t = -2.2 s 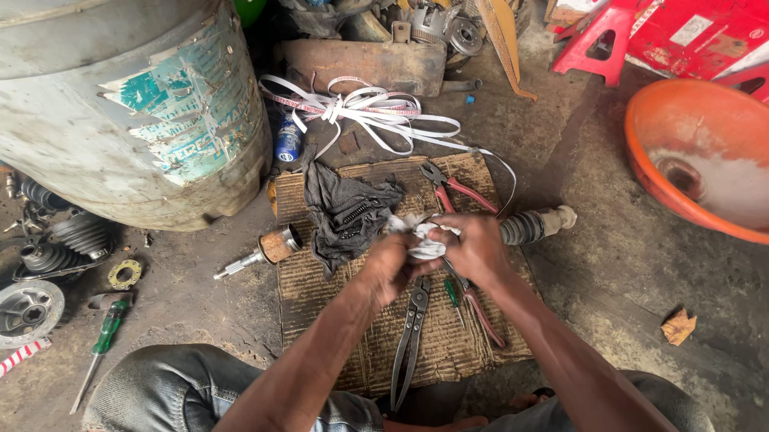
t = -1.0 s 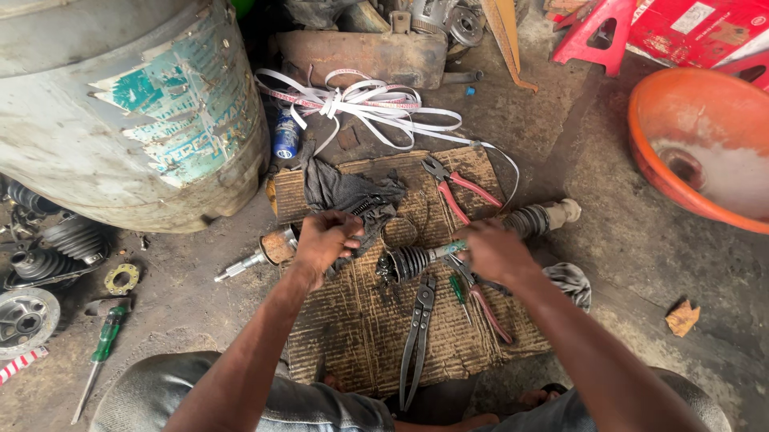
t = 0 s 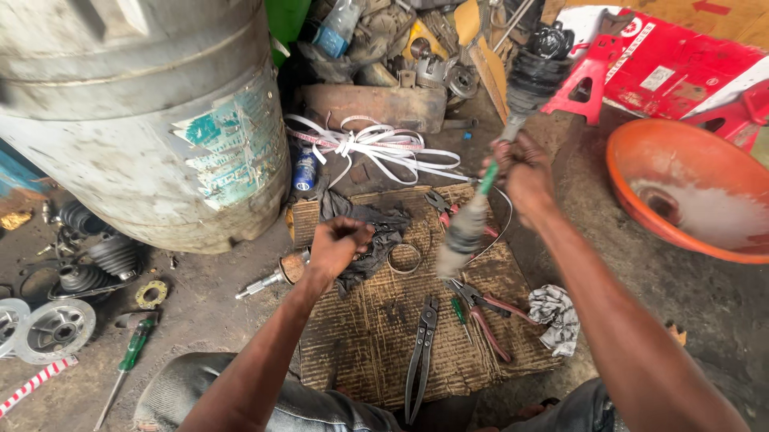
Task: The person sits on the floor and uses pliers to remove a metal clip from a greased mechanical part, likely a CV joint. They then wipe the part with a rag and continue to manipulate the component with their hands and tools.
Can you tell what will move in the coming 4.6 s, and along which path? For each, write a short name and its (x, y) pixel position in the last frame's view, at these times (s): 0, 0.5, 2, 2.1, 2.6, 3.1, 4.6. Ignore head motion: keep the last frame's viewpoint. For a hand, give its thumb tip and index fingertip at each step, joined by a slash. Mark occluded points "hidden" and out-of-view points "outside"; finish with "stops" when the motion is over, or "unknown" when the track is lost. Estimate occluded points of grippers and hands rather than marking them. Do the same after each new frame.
CV axle shaft with rubber boots: (499, 162) (385, 227) (403, 231) (404, 231) (406, 225) (404, 230) (406, 232)
pink-handled circlip pliers: (483, 312) (483, 312) (472, 274) (469, 260) (487, 248) (488, 252) (533, 198)
left hand: (371, 231)/(368, 231) (421, 207)/(409, 172) (442, 214)/(437, 188) (445, 215)/(438, 189) (447, 208)/(441, 181) (452, 214)/(415, 155) (452, 230)/(440, 167)
right hand: (498, 144)/(493, 145) (382, 230)/(378, 218) (480, 293)/(475, 270) (478, 283)/(460, 250) (478, 234)/(500, 211) (477, 249)/(491, 219) (515, 156)/(472, 131)

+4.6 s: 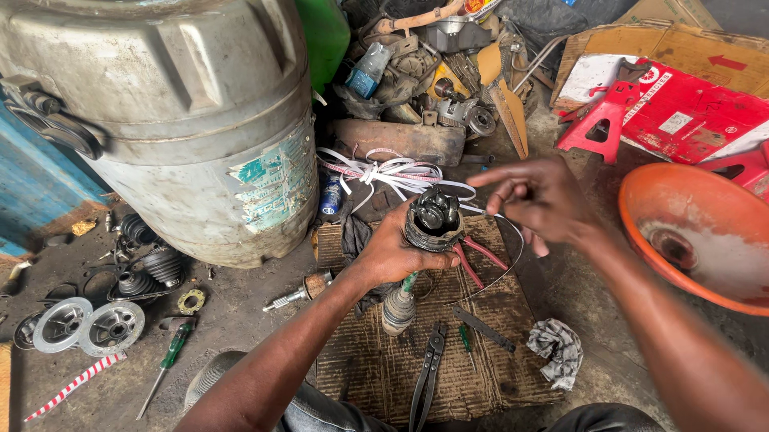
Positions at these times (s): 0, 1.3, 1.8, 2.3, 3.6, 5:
CV axle shaft with rubber boots: (416, 266) (415, 269) (415, 265) (414, 266) (381, 259) (358, 260)
pink-handled circlip pliers: (531, 238) hidden (500, 225) (526, 263) (491, 287) hidden
left hand: (456, 265)/(448, 209) (456, 271)/(441, 209) (457, 263)/(445, 210) (451, 269)/(444, 215) (378, 264)/(401, 226) (381, 248)/(361, 213)
right hand: (513, 203)/(477, 181) (512, 192)/(461, 186) (490, 215)/(453, 199) (490, 224)/(454, 196) (451, 260)/(424, 232) (443, 298)/(456, 266)

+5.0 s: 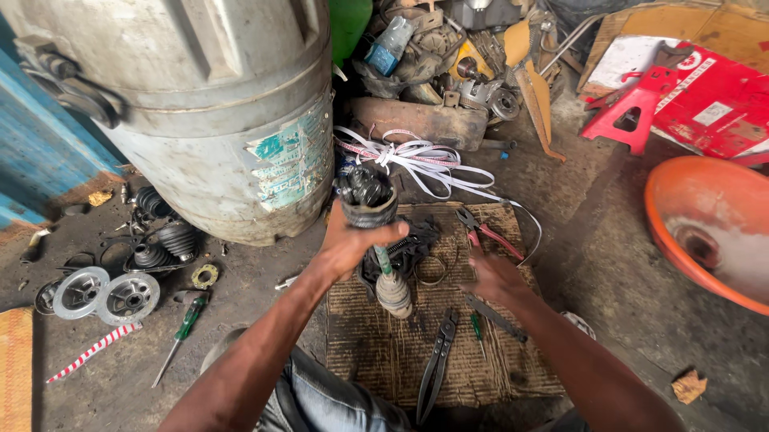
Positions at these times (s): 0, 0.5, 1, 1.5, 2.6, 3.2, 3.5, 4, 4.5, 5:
CV axle shaft with rubber boots: (379, 246) (341, 277) (339, 281) (338, 291) (339, 294) (337, 294) (336, 293) (343, 273) (412, 256) (441, 264)
pink-handled circlip pliers: hidden hidden (548, 332) (548, 332) (548, 332) (548, 332) (548, 332) (548, 332) (548, 332) (525, 321)
dark greasy rag: (406, 250) (406, 250) (406, 250) (393, 222) (373, 226) stops
left hand: (404, 234)/(383, 197) (395, 269)/(393, 219) (361, 296)/(368, 259) (367, 303)/(364, 256) (371, 303)/(375, 258) (370, 307)/(374, 269) (368, 308)/(370, 260) (373, 281)/(377, 237) (444, 241)/(433, 207) (489, 258)/(480, 211)
right hand: (461, 289)/(475, 256) (471, 314)/(470, 281) (382, 299)/(377, 279) (408, 260)/(399, 250) (401, 272)/(397, 265) (402, 273)/(396, 264) (401, 268)/(398, 265) (426, 274)/(433, 263) (483, 277)/(480, 273) (529, 351)/(537, 330)

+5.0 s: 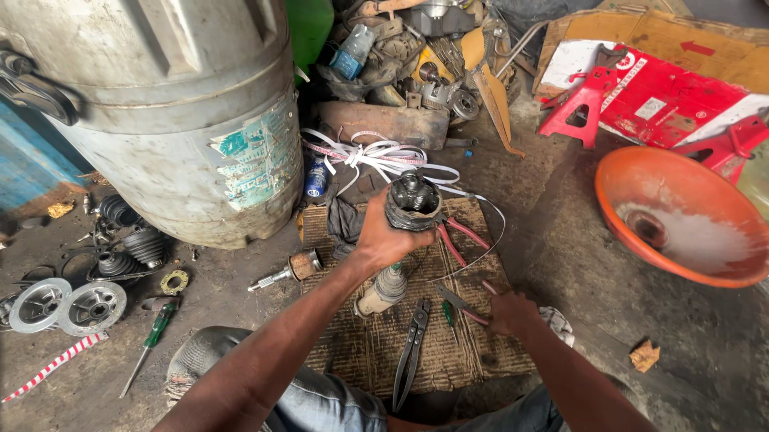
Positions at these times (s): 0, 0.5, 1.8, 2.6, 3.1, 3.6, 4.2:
CV axle shaft with rubber boots: (396, 246) (382, 236) (383, 237) (381, 246) (385, 245) stops
pink-handled circlip pliers: (489, 308) (480, 295) (486, 241) (484, 100) (453, 87) (444, 87) (438, 91)
left hand: (439, 237)/(430, 196) (428, 207)/(415, 167) (419, 228)/(406, 184) (409, 256)/(412, 208) (412, 249)/(414, 208) (416, 242)/(420, 204) (417, 242)/(421, 208)
right hand: (491, 333)/(498, 313) (481, 305)/(487, 298) (488, 243)/(499, 198) (530, 34)/outside (501, 14)/outside (466, 34)/outside (452, 73)/outside

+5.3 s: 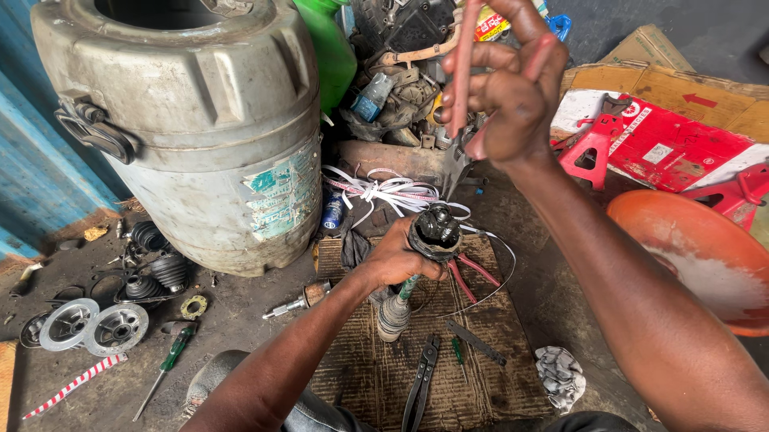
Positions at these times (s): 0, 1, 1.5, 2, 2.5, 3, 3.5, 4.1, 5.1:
pink-handled circlip pliers: (475, 108) (490, 282) (493, 295) (506, 305) (504, 303) (543, 324) (501, 337) stops
left hand: (442, 277)/(446, 241) (422, 267)/(427, 236) (424, 266)/(428, 236) (426, 269)/(431, 240) (428, 267)/(432, 242) (437, 272)/(439, 222) (428, 273)/(433, 231) (428, 275)/(431, 243) (431, 270)/(438, 236)
right hand: (485, 93)/outside (502, 254)/(492, 267) (528, 275)/(519, 284) (545, 292)/(524, 296) (540, 286)/(520, 292) (529, 283)/(532, 319) (474, 250)/(478, 239) (443, 239)/(399, 209) (432, 241)/(409, 214)

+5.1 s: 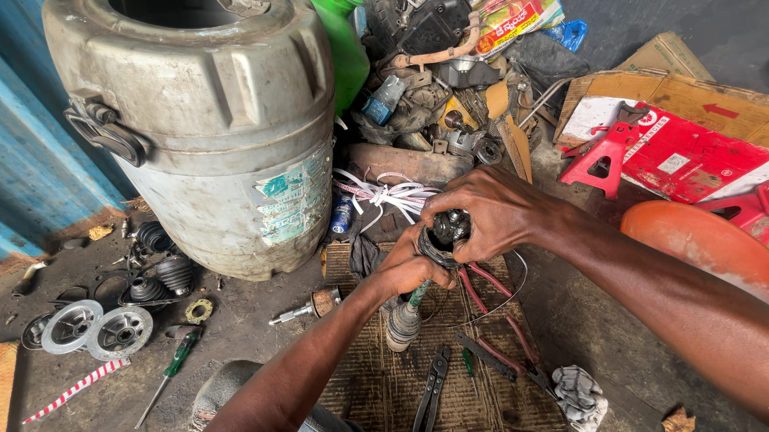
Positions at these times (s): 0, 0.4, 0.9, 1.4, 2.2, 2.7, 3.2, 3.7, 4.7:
CV axle shaft with rubber boots: (423, 281) (420, 280) (424, 279) (425, 276) (420, 273) (426, 268) (416, 272) (377, 265) (339, 276)
small greasy roller bearing: hidden hidden hidden hidden hidden hidden (489, 187) (447, 272) hidden
left hand: (448, 282)/(455, 246) (461, 275)/(449, 222) (465, 270)/(463, 252) (463, 273)/(461, 250) (457, 256)/(454, 232) (470, 248)/(456, 216) (459, 259)/(451, 238) (406, 228)/(398, 230) (348, 236)/(342, 237)
right hand: (454, 253)/(431, 224) (459, 248)/(426, 224) (466, 247)/(441, 223) (465, 249)/(441, 222) (459, 243)/(432, 218) (472, 226)/(447, 204) (504, 200)/(488, 169) (440, 287)/(435, 261) (413, 304)/(411, 299)

